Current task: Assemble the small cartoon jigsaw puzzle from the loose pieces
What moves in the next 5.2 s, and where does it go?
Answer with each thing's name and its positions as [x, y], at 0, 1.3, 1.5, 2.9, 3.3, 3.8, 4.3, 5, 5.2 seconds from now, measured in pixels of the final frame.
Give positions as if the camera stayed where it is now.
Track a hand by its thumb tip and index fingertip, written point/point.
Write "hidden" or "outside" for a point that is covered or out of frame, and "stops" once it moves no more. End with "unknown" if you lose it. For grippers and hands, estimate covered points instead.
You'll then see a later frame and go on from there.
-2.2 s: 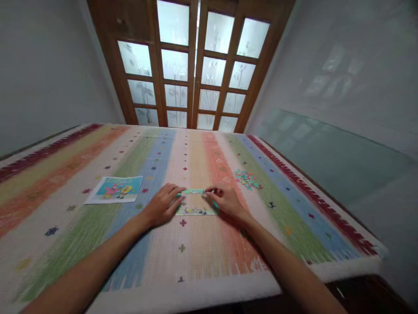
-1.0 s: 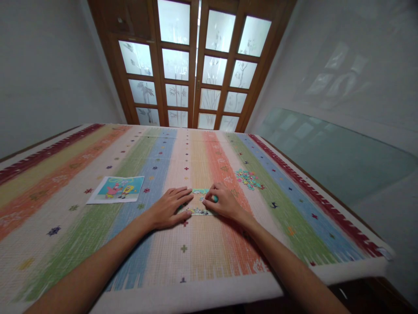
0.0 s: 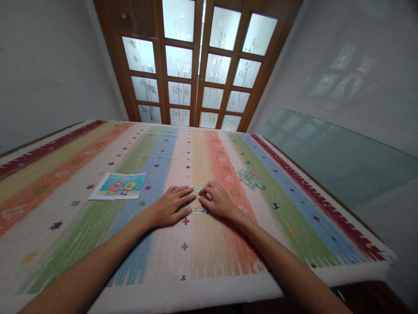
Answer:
left hand: [191, 211]/[197, 199] [191, 211]/[198, 197] [191, 211]/[198, 196] [191, 218]/[197, 196] [186, 201]/[191, 190] [174, 191]/[179, 190] stops
right hand: [199, 198]/[199, 198] [203, 198]/[200, 192] [208, 209]/[204, 189] [215, 222]/[205, 194] [224, 189]/[224, 183] [254, 178]/[248, 175] [257, 179]/[252, 177] [257, 180]/[256, 181] [254, 176]/[251, 177]

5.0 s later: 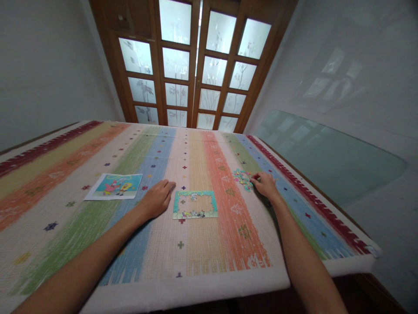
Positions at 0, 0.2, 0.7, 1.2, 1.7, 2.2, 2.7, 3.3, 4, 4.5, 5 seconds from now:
small multicolored jigsaw piece: [251, 179] [250, 176] [210, 193] [199, 201] [195, 203] [194, 205] [193, 207] stops
left hand: [170, 191]/[177, 189] [172, 191]/[177, 189] [178, 196]/[185, 194] [189, 209]/[193, 205] [192, 209]/[192, 205] [190, 208]/[192, 204] [189, 214]/[193, 212] [190, 215]/[192, 216] [190, 215]/[191, 219] stops
right hand: [252, 179]/[251, 180] [249, 176]/[247, 176] [209, 194]/[206, 192] [200, 202]/[198, 201] [196, 204]/[193, 201] [196, 206]/[194, 205] [195, 209]/[193, 209] [197, 208]/[195, 211] [200, 208]/[197, 211] [229, 180]/[230, 176] [231, 182]/[226, 178]

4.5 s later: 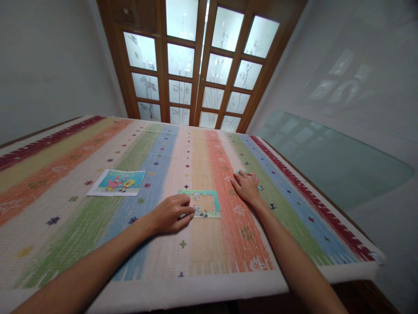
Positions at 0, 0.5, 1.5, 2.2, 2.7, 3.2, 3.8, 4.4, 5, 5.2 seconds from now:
small blue jigsaw piece: hidden [230, 179] [215, 190] [204, 202] [205, 203] [205, 203] [200, 200] stops
left hand: [193, 214]/[192, 218] [193, 214]/[192, 218] [193, 214]/[192, 218] [193, 214]/[193, 217] [193, 214]/[194, 217] [195, 213]/[199, 204] stops
right hand: [232, 180]/[233, 176] [234, 182]/[229, 178] [218, 190]/[215, 190] [208, 201]/[204, 203] [208, 205]/[206, 205] [207, 206]/[206, 203] [201, 200]/[201, 199] stops

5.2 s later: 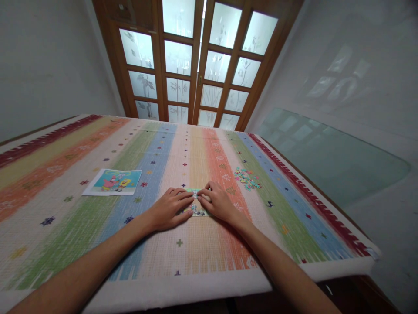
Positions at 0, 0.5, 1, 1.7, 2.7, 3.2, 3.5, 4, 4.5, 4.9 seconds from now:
small pink jigsaw piece: hidden hidden hidden hidden hidden hidden hidden [244, 182] [238, 181] [196, 199]
right hand: [200, 197]/[198, 197] [202, 197]/[198, 200] [251, 177]/[245, 176] [249, 183]/[246, 180] [246, 184]/[244, 182] [249, 184]/[240, 183] [250, 183]/[240, 180] [244, 183]/[241, 182] [238, 178]/[241, 180] [199, 201]/[196, 202]

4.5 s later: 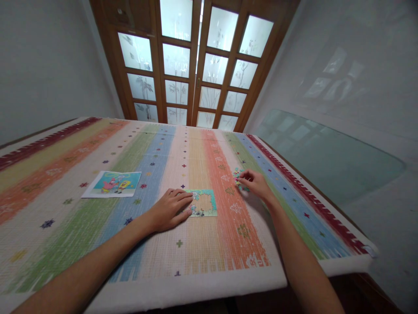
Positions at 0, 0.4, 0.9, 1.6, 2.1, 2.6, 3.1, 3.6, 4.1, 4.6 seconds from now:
small pink jigsaw piece: [236, 181] [195, 200] [191, 202] [192, 202] [192, 202] hidden hidden hidden [193, 203] [193, 204]
right hand: [237, 178]/[239, 180] [198, 202]/[195, 202] [193, 204]/[191, 205] [195, 203]/[190, 205] [196, 203]/[190, 204] [197, 207]/[190, 211] [198, 206]/[191, 209] [199, 207]/[191, 211] [200, 204]/[192, 205] [201, 206]/[191, 210]

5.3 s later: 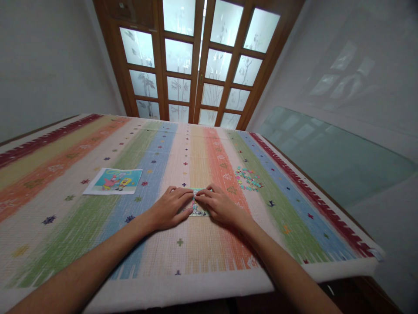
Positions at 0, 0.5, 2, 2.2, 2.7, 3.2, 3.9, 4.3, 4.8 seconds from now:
left hand: [192, 209]/[198, 201] [186, 199]/[187, 184] [190, 211]/[197, 207] stops
right hand: [201, 204]/[192, 203] [208, 200]/[196, 195] [229, 179]/[226, 178] [245, 175]/[240, 169] [245, 178]/[242, 175] [245, 180]/[242, 177] [247, 175]/[241, 169] [251, 175]/[245, 171] [256, 176]/[250, 173]

